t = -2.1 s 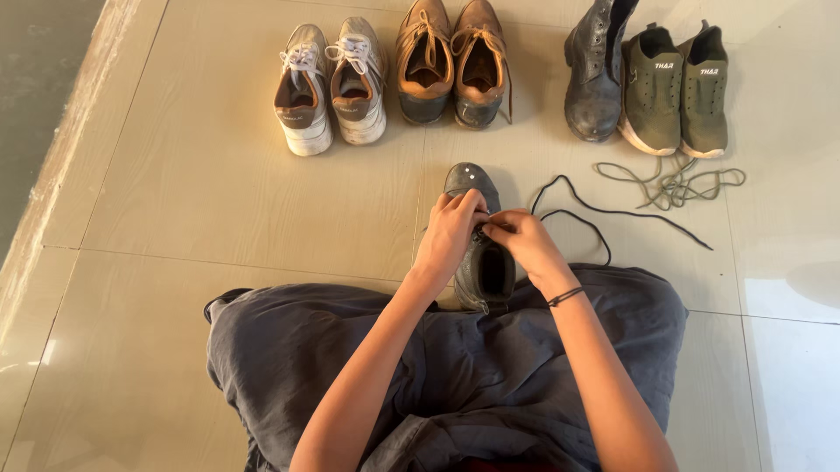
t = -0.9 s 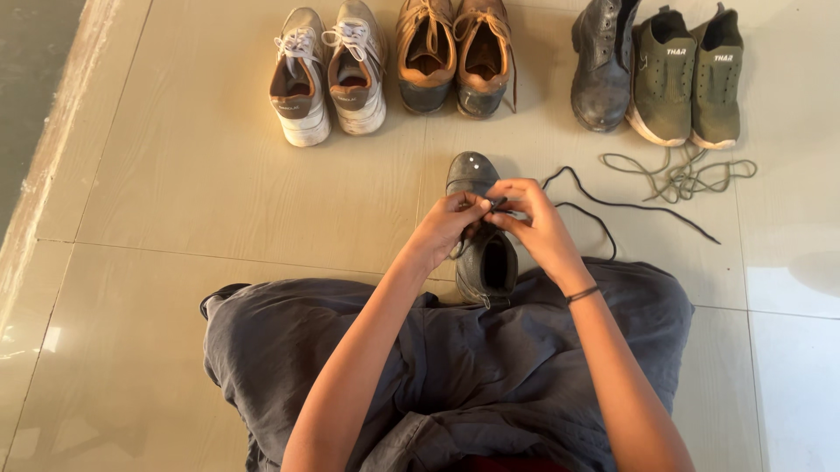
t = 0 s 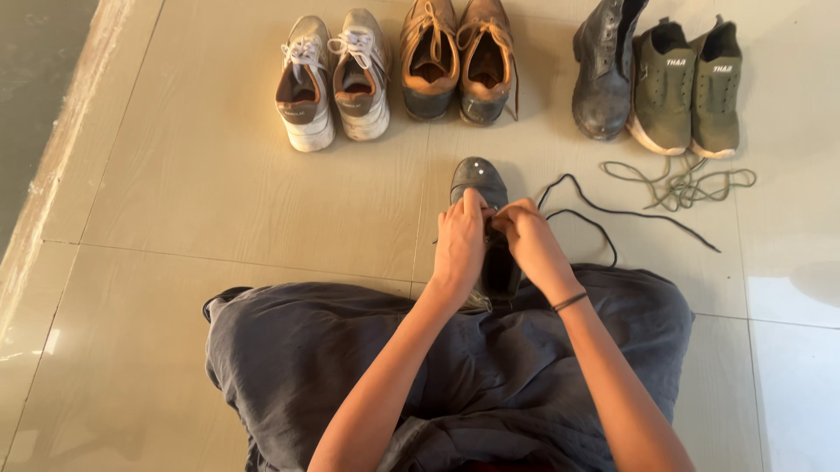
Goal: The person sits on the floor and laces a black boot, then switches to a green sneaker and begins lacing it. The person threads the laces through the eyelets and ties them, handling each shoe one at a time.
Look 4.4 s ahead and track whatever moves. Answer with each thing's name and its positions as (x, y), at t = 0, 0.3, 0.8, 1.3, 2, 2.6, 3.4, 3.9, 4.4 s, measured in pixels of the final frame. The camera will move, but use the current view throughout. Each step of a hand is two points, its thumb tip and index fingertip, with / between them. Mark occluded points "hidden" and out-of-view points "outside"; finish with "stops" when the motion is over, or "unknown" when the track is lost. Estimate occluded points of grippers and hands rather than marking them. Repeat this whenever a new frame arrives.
left hand: (482, 218)/(480, 211) (486, 204)/(474, 208) (467, 213)/(461, 223) (462, 231)/(460, 226) (471, 225)/(469, 218) (466, 218)/(464, 214) (470, 222)/(469, 218) (470, 219)/(473, 212) (472, 223)/(468, 218)
right hand: (507, 223)/(500, 218) (500, 232)/(497, 205) (519, 228)/(519, 225) (526, 237)/(528, 226) (504, 223)/(495, 225) (505, 229)/(498, 229) (544, 224)/(537, 214) (496, 236)/(501, 230) (507, 233)/(512, 229)

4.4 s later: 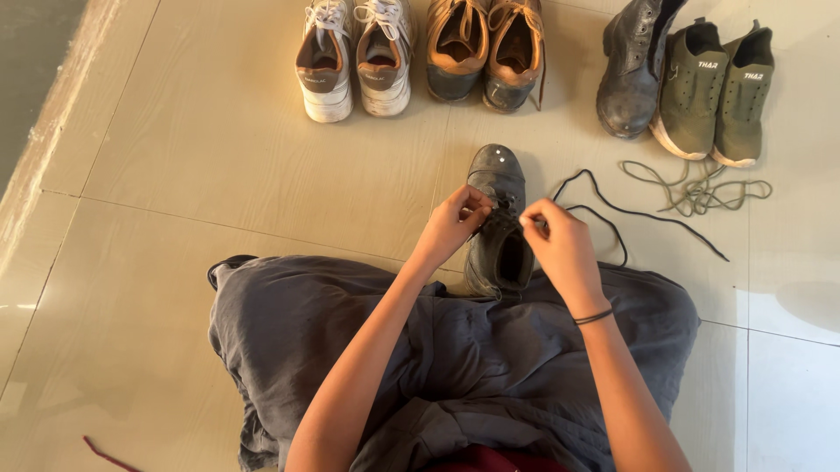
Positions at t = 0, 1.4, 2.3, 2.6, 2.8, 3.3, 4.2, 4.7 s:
black leather boot: (499, 222) (499, 222) (573, 80) (575, 53) stops
black leather boot: (634, 68) (634, 68) (634, 68) (634, 68) (622, 44) (701, 27) (478, 210) (466, 198)
black shoelace: (504, 216) (507, 223) (586, 19) stops
left hand: (487, 210)/(483, 204) (467, 247)/(466, 238) (481, 257)/(464, 197) (479, 252)/(462, 194) (479, 250)/(463, 193) (476, 265)/(463, 208) (454, 238)/(445, 228) (443, 214)/(447, 194)
right hand: (524, 222)/(529, 219) (544, 257)/(559, 248) (604, 88)/(595, 85) (642, 32)/(635, 56) (581, 102)/(645, 72) (638, 104)/(680, 82) (519, 215)/(502, 213) (579, 207)/(578, 189)

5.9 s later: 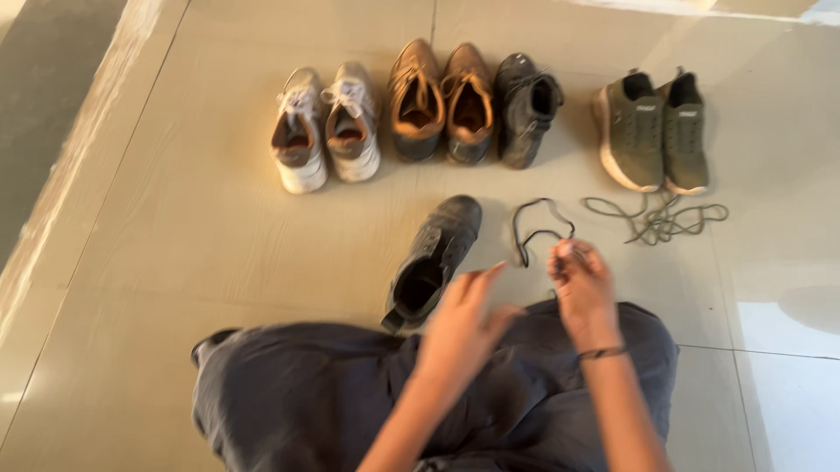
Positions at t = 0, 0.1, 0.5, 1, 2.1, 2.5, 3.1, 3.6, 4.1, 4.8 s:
black shoelace: (545, 237) (544, 246) (538, 257) (534, 249) (536, 254) (535, 255) (357, 240) (468, 255) (488, 218) (347, 259)
left hand: (505, 311)/(495, 274) (527, 308)/(517, 282) (494, 306)/(493, 300) (432, 245)/(435, 245) (423, 248)/(425, 243) (423, 248)/(422, 246) (111, 196)/(116, 193) (403, 248)/(414, 232) (425, 199)/(432, 196) (469, 222)/(484, 182)
right hand: (565, 246)/(565, 246) (539, 269)/(537, 269) (508, 300)/(508, 298) (464, 255)/(461, 251) (435, 246)/(437, 243) (437, 250)/(444, 241) (485, 254)/(490, 240) (527, 281)/(530, 276) (581, 275)/(572, 273) (480, 200)/(483, 197)

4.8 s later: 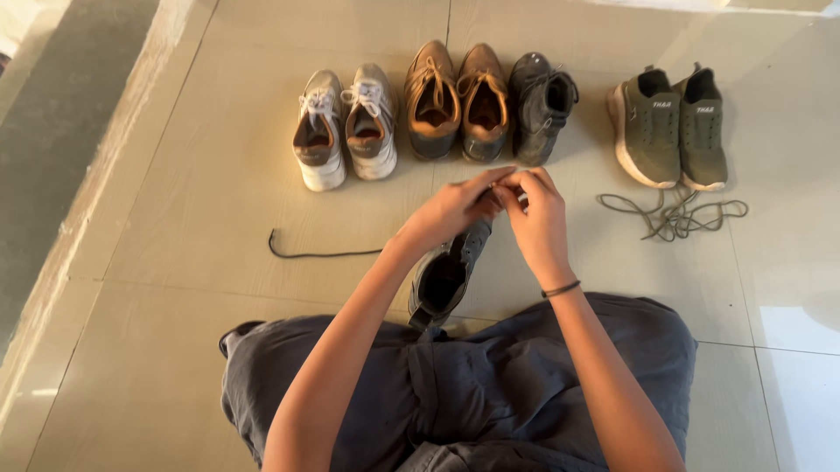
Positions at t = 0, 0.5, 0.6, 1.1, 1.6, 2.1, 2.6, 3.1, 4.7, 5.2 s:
black shoelace: (367, 252) (392, 253) (393, 252) (405, 247) (407, 248) (408, 247) (411, 247) (414, 245) hidden (381, 258)
left hand: (489, 214)/(504, 175) (465, 237)/(468, 232) (466, 242)/(465, 233) (475, 245)/(470, 243) (475, 252)/(470, 248) (476, 253)/(470, 251) (475, 255)/(471, 253) (477, 250)/(473, 250) (468, 272)/(454, 252) (434, 254)/(437, 249)
right hand: (499, 192)/(502, 189) (488, 251)/(480, 246) (487, 248)/(483, 244) (487, 250)/(481, 244) (487, 251)/(484, 247) (484, 256)/(483, 251) (486, 255)/(484, 248) (484, 263)/(486, 254) unknown

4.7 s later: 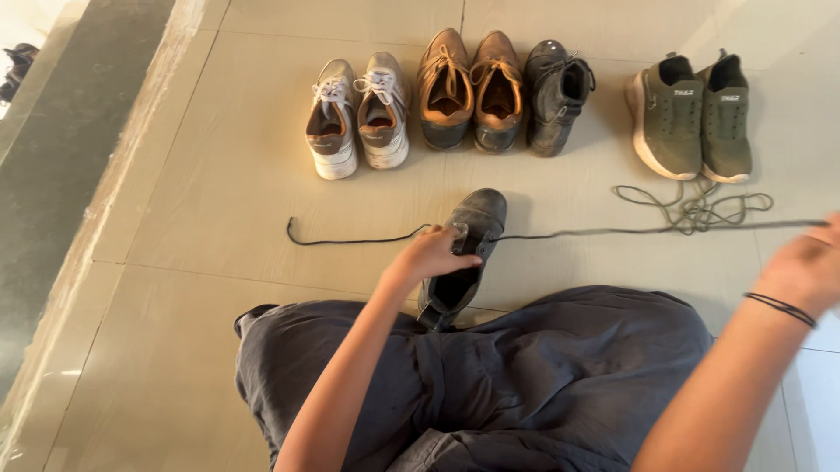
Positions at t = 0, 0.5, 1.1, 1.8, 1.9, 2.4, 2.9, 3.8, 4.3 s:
black shoelace: hidden (382, 240) (383, 246) (387, 250) (380, 253) (365, 258) (401, 244) (413, 246) (405, 256)
left hand: (469, 255)/(455, 235) (434, 236)/(438, 232) (437, 240)/(438, 237) (420, 236)/(415, 234) (408, 234)/(408, 234) (163, 234)/(166, 236) (334, 265)/(328, 262) (403, 182)/(407, 178) (470, 243)/(466, 239)

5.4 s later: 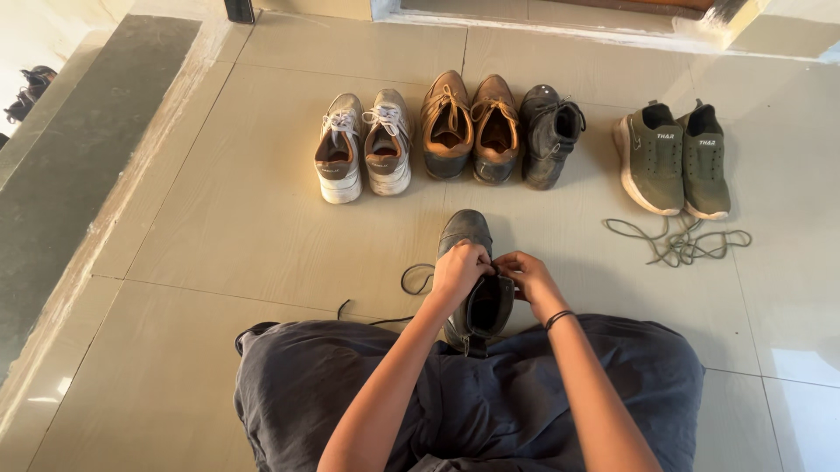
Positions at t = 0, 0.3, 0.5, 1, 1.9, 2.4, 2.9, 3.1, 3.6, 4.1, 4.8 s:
black leather boot: (474, 281) (474, 282) (472, 280) (477, 280) (490, 276) (489, 279) (489, 285) (490, 282) (490, 284) stops
black shoelace: (420, 279) (419, 278) (418, 277) (500, 262) (546, 258) (409, 308) (408, 310) (409, 306) (411, 309) (405, 313) (446, 274)
left hand: (490, 269)/(483, 265) (487, 273)/(484, 265) (482, 267)/(480, 263) (467, 262)/(472, 237) (486, 279)/(479, 261) (471, 273)/(475, 262) (471, 275)/(475, 265) (472, 275)/(477, 265) (475, 277)/(481, 267) (472, 270)/(479, 268) (337, 227)/(342, 226)
right hand: (501, 266)/(495, 263) (494, 269)/(494, 268) (495, 267)/(492, 265) (559, 259)/(556, 260) (742, 155)/(745, 150) (493, 269)/(491, 264) (487, 276)/(483, 271) (487, 274)/(484, 270) (488, 276)/(485, 273) (487, 276)/(498, 269) (509, 273)/(500, 272)

